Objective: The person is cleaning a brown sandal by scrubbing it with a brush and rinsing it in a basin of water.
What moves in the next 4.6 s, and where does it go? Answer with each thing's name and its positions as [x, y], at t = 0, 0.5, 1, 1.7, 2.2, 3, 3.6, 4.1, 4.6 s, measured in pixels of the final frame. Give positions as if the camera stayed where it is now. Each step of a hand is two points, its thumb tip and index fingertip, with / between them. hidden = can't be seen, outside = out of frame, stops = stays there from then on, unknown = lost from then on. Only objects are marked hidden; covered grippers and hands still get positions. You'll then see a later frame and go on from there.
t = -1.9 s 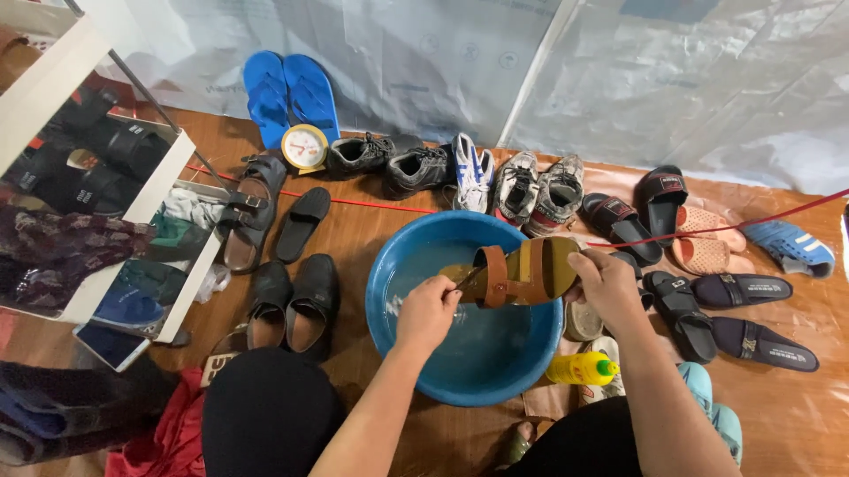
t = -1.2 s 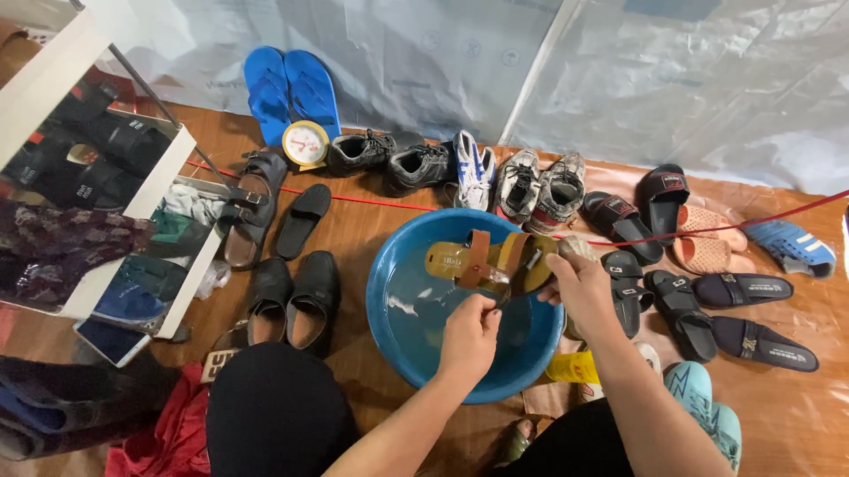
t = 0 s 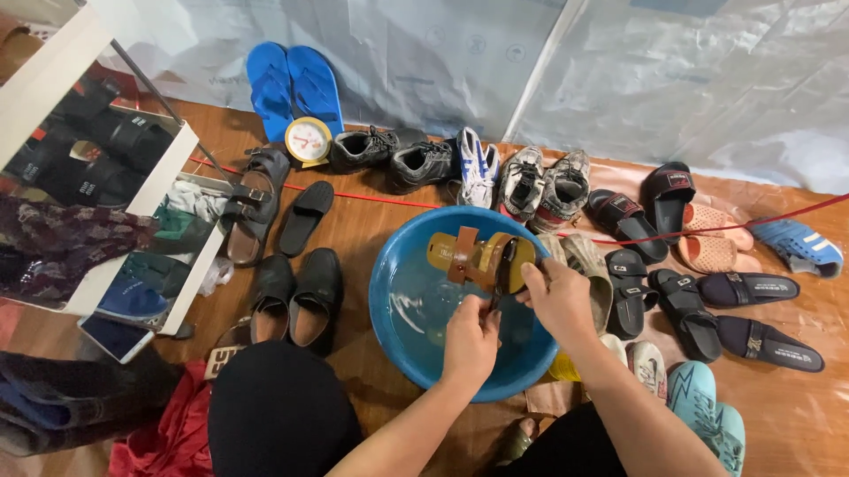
brown strap sandal: [483, 260] [528, 231] [511, 250] [492, 266] [487, 265] [511, 250] [549, 237] [536, 259] [535, 249]
black toothbrush: [501, 276] [517, 303] [499, 290] [481, 295] [472, 297] [490, 302] [483, 282] [486, 289] [484, 277]
left hand: [495, 311]/[494, 316] [505, 338]/[504, 337] [487, 304]/[487, 301] [480, 296]/[479, 300] [473, 297]/[475, 303] [486, 318]/[483, 321] [469, 306]/[466, 306] [475, 300]/[475, 297] [470, 295]/[469, 293]
right hand: [527, 265]/[542, 290] [587, 241]/[575, 244] [578, 247]/[570, 254] [543, 260]/[545, 263] [540, 260]/[548, 262] [564, 253]/[561, 258] [617, 242]/[607, 246] [609, 247]/[600, 254] [603, 245]/[593, 253]

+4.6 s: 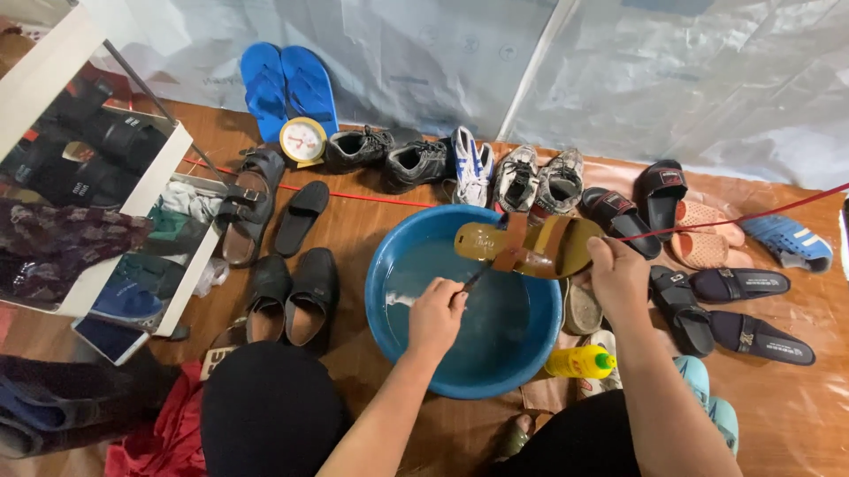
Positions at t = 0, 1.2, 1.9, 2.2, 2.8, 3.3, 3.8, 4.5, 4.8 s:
brown strap sandal: [528, 245] [533, 250] [519, 266] [507, 276] [516, 274] [513, 264] [510, 275] [514, 276] [522, 264]
black toothbrush: [478, 274] [430, 302] [478, 281] [474, 280] [468, 277] [474, 282] [474, 285] [475, 290] [475, 293]
left hand: [464, 292]/[463, 290] [430, 330]/[430, 340] [474, 283]/[482, 285] [470, 284]/[472, 283] [454, 282]/[456, 283] [471, 290]/[470, 294] [481, 293]/[478, 299] [468, 283]/[469, 289] [467, 295]/[464, 296]
right hand: [594, 240]/[584, 248] [598, 242]/[590, 257] [579, 247]/[578, 244] [557, 256]/[551, 259] [575, 252]/[568, 260] [577, 247]/[569, 252] [569, 247]/[563, 252] [572, 248]/[569, 248] [590, 243]/[584, 244]

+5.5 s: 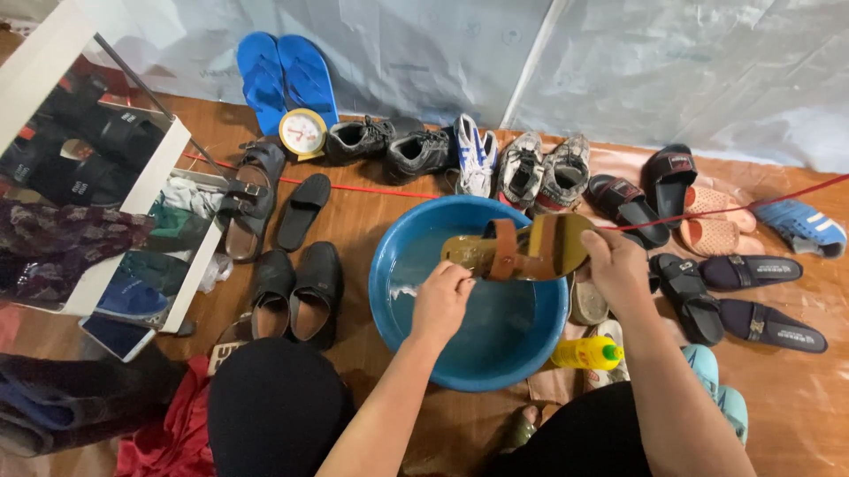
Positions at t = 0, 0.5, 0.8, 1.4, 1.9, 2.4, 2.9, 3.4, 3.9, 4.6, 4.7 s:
brown strap sandal: [520, 250] [529, 245] [522, 253] [533, 249] [544, 235] [535, 238] [533, 241] [538, 235] [550, 232] stops
black toothbrush: [478, 272] [480, 268] [485, 279] [484, 279] [485, 274] [482, 265] [482, 251] [487, 265] [434, 307] [486, 255] [473, 252]
left hand: [472, 279]/[469, 279] [475, 281]/[471, 279] [478, 281]/[476, 282] [474, 285]/[475, 285] [479, 286]/[475, 285] [473, 284]/[469, 289] [466, 282]/[465, 285] [473, 294]/[474, 298] [442, 325]/[441, 331] [469, 287]/[470, 278] [463, 283]/[461, 273]
right hand: [583, 234]/[582, 233] [599, 232]/[593, 240] [586, 234]/[581, 238] [601, 232]/[600, 233] [613, 232]/[603, 242] [609, 231]/[600, 236] [604, 232]/[597, 238] [615, 228]/[603, 235] [624, 230]/[613, 240] stops

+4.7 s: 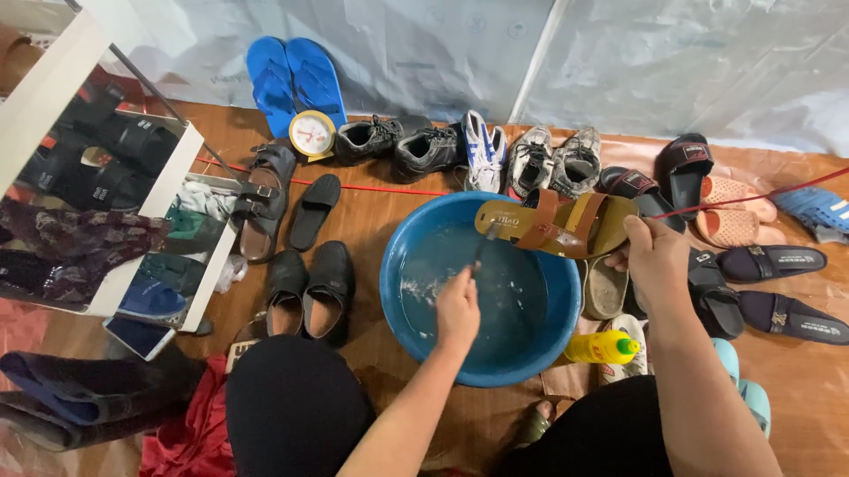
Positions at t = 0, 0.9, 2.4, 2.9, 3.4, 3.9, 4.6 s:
brown strap sandal: [557, 224] [546, 238] [550, 241] [559, 237] [549, 245] [538, 254] [533, 244]
black toothbrush: [483, 248] [465, 250] [496, 248] [488, 249] [466, 251] [509, 247] [499, 247]
left hand: [473, 279]/[471, 269] [456, 276]/[459, 273] [478, 277]/[480, 268] [467, 278]/[470, 264] [449, 276]/[456, 274] [490, 279]/[491, 269] [484, 281]/[480, 268]
right hand: [633, 221]/[622, 231] [611, 230]/[607, 239] [618, 232]/[615, 219] [634, 232]/[632, 218] [619, 234]/[616, 222] [580, 246]/[584, 228] [585, 238]/[589, 227]

